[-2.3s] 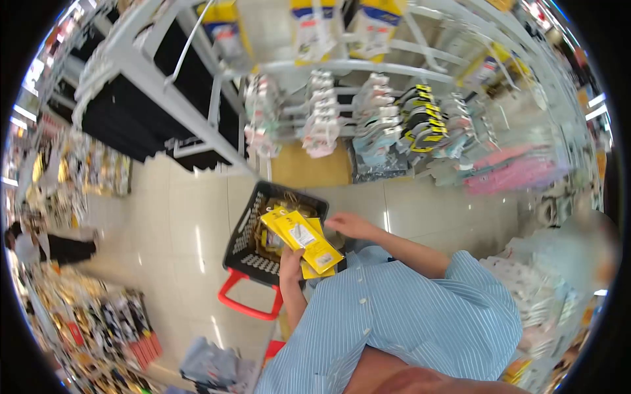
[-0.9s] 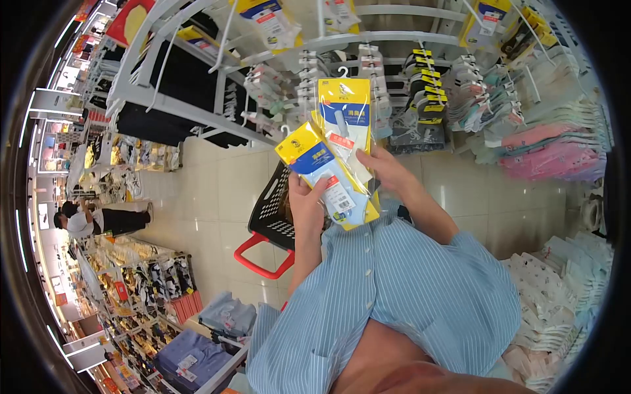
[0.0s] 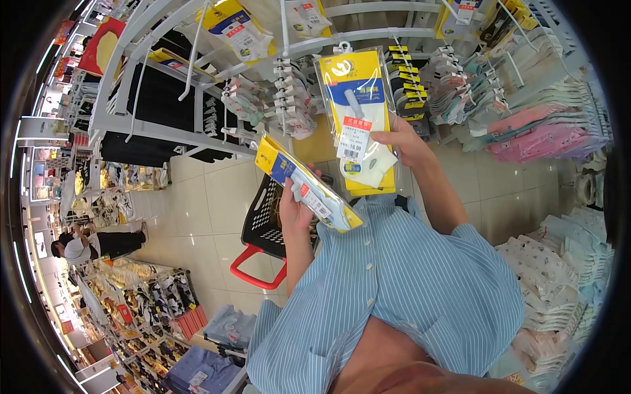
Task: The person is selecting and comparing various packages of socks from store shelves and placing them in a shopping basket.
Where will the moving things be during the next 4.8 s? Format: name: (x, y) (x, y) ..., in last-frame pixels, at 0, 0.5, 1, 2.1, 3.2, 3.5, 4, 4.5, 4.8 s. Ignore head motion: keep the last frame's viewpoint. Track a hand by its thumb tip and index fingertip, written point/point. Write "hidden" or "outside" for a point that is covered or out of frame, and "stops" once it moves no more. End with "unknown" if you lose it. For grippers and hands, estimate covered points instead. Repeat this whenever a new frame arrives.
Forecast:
yellow pack of light blue socks: (308, 185) (299, 162) (296, 172) (317, 171) (426, 139) (433, 142) (440, 144) (448, 149) (437, 154)
yellow pack of white socks: (358, 118) (321, 114) (293, 122) (353, 142) (520, 117) (522, 119) (532, 128) (536, 132) (517, 126)
yellow pack of black socks: (373, 187) (358, 181) (338, 188) hidden (425, 96) (429, 101) (437, 107) (430, 104) (426, 102)
left hand: (283, 180)/(298, 165) (279, 153)/(301, 137) (274, 161)/(305, 143) (303, 160)/(321, 153) (415, 127)/(419, 118) (422, 131)/(428, 122) (431, 135)/(435, 126) (441, 137)/(444, 130) (426, 147)/(430, 137)
right hand: (375, 134)/(361, 117) (355, 128)/(340, 114) (338, 138)/(331, 123) (348, 166)/(356, 134) (491, 126)/(482, 124) (493, 126)/(481, 126) (500, 133)/(486, 128) (499, 143)/(490, 135) (484, 143)/(480, 134)

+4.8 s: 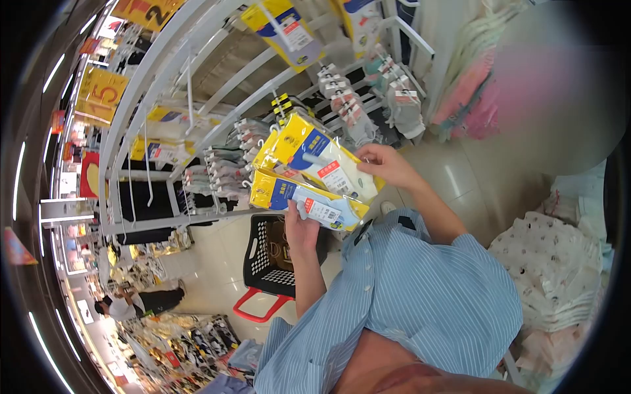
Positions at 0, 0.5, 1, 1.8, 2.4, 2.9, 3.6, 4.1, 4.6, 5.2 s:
yellow pack of light blue socks: (308, 202) (291, 223) (283, 239) (285, 211) (293, 215) (302, 214) (312, 214) (313, 214) stops
yellow pack of white socks: (326, 160) (274, 114) (228, 78) stops
yellow pack of black socks: (279, 161) (277, 191) (264, 210) (293, 151) (315, 132) (320, 133) (331, 142) (341, 131) (347, 131) (356, 133)
left hand: (287, 203)/(297, 189) (273, 227)/(279, 214) (267, 246)/(272, 231) (271, 215)/(275, 202) (290, 222)/(286, 210) (289, 220)/(290, 207) (298, 217)/(301, 205) (300, 215)/(302, 203) (301, 215)/(304, 203) (304, 215)/(308, 203)
right hand: (360, 168)/(354, 160) (319, 118)/(315, 108) (262, 78)/(262, 71) (319, 155)/(316, 155) (351, 133)/(341, 129) (357, 137)/(346, 131) (361, 145)/(352, 143) (371, 135)/(363, 128) (377, 135)/(368, 130) (381, 136)/(374, 132)

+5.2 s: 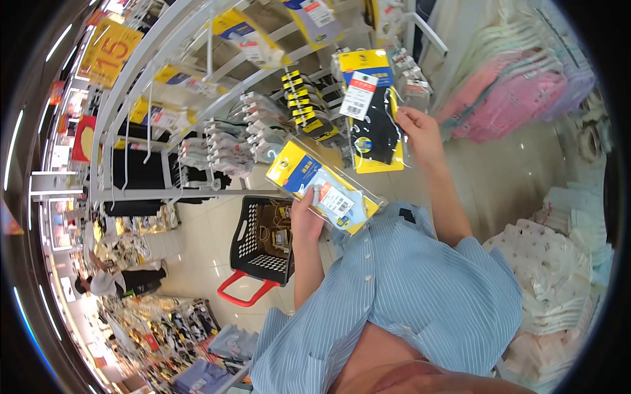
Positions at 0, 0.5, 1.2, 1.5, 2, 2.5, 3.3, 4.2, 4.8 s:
yellow pack of light blue socks: (322, 188) (320, 191) (322, 191) (323, 190) (313, 194) (275, 199) (229, 168) (230, 175) (237, 185)
yellow pack of black socks: (373, 110) (368, 109) (370, 101) (364, 100) (306, 81) (240, 53) hidden hidden (213, 67)
left hand: (310, 189)/(314, 178) (308, 190)/(310, 180) (309, 191)/(313, 180) (310, 190)/(313, 179) (301, 196)/(303, 184) (264, 203)/(265, 191) (224, 171)/(227, 159) (220, 179)/(229, 171) (241, 192)/(240, 178)
right hand: (398, 115)/(391, 111) (401, 111)/(394, 107) (400, 110)/(389, 104) (399, 108)/(389, 102) (350, 87)/(345, 84) (276, 44)/(277, 42) (252, 179)/(252, 170) (248, 193)/(251, 183) (253, 201)/(255, 192)

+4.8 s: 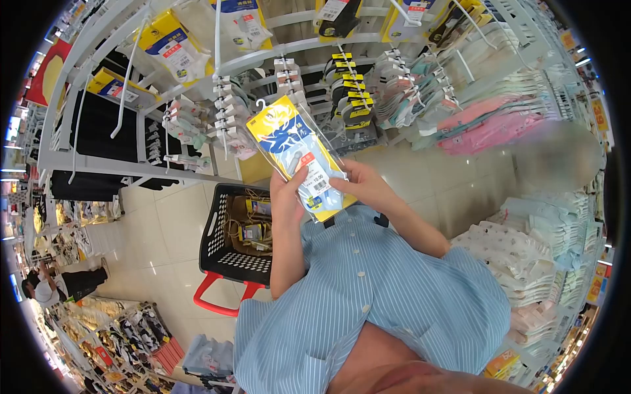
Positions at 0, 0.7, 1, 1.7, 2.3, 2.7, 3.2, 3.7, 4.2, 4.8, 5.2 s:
yellow pack of light blue socks: (299, 160) (290, 162) (288, 162) (285, 163) (282, 167) (281, 165) (285, 148) (374, 119) (462, 111) (473, 124) (469, 124)
yellow pack of black socks: (338, 15) (338, 15) (349, 8) (388, 35) (372, 33) (349, 14) (343, 9) (336, 3) stops
left hand: (304, 169)/(296, 151) (293, 173)/(284, 156) (292, 174)/(281, 159) (289, 175)/(281, 161) (286, 178)/(277, 163) (286, 176)/(274, 159) (296, 163)/(287, 141) (367, 148)/(359, 117) (448, 133)/(438, 106) (463, 137)/(452, 121) (462, 147)/(453, 131)
right hand: (334, 180)/(325, 171) (350, 17)/(375, 9) (362, 18)/(370, 19) (407, 42)/(404, 33) (389, 28)/(385, 20) (362, 12)/(361, 9) (341, 140)/(334, 139) (386, 157)/(381, 147) (458, 143)/(450, 135) (473, 148)/(464, 141) (469, 151)/(462, 144)

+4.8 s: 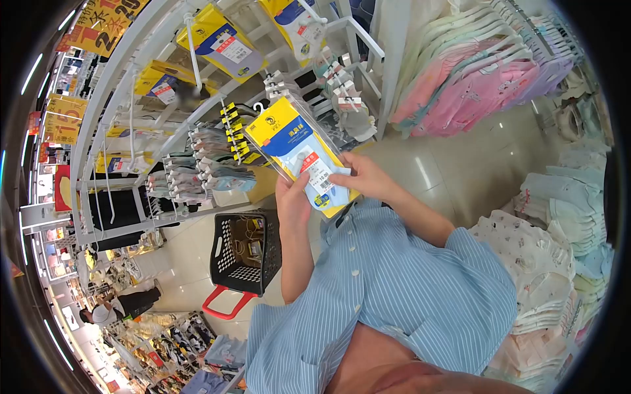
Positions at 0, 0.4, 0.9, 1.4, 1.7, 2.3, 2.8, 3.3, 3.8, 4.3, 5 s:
yellow pack of light blue socks: (303, 158) (308, 155) (297, 169) (286, 176) (286, 182) (263, 191) (234, 193) (186, 126) (185, 93) (177, 87) (177, 87)
left hand: (307, 173)/(297, 154) (325, 178)/(314, 160) (316, 186)/(304, 171) (303, 195)/(292, 181) (304, 199)/(295, 186) (276, 208)/(267, 193) (248, 214)/(238, 197) (227, 227)/(226, 215) (214, 250)/(217, 244) (241, 262)/(245, 258) (241, 286)/(239, 288)
right hand: (332, 179)/(330, 169) (340, 179)/(339, 169) (333, 184)/(331, 175) (317, 182)/(313, 172) (313, 186)/(310, 177) (291, 193)/(288, 185) (263, 192)/(260, 184) (207, 132)/(207, 120) (196, 95)/(200, 90) (203, 134)/(204, 113) (332, 209)/(337, 208)

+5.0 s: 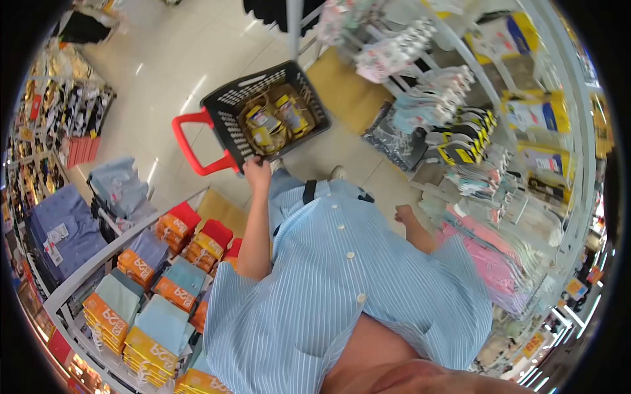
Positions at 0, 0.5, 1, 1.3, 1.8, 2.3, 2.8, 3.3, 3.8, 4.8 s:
yellow pack of lavender socks: hidden hidden hidden hidden hidden (290, 110) (295, 107) (287, 90) (401, 135) (491, 223)
yellow packs of gray socks: hidden hidden hidden hidden hidden hidden (280, 110) (258, 75) (359, 100) (447, 187)
left hand: (265, 162)/(256, 159) (252, 154)/(248, 154) (259, 143)/(257, 144) (261, 149)/(259, 148) (262, 148)/(262, 147) (263, 146)/(263, 146) (264, 140)/(254, 140) (261, 97)/(272, 92) (354, 116)/(355, 102) (449, 183)/(450, 170)
right hand: (395, 206)/(396, 209) (329, 148)/(332, 148) (298, 121)/(301, 122) (293, 122)/(297, 123) (288, 117)/(290, 116) (291, 113)/(295, 111) (296, 109)/(295, 109) (286, 113)/(285, 101) (388, 161)/(395, 141) (481, 238)/(483, 222)

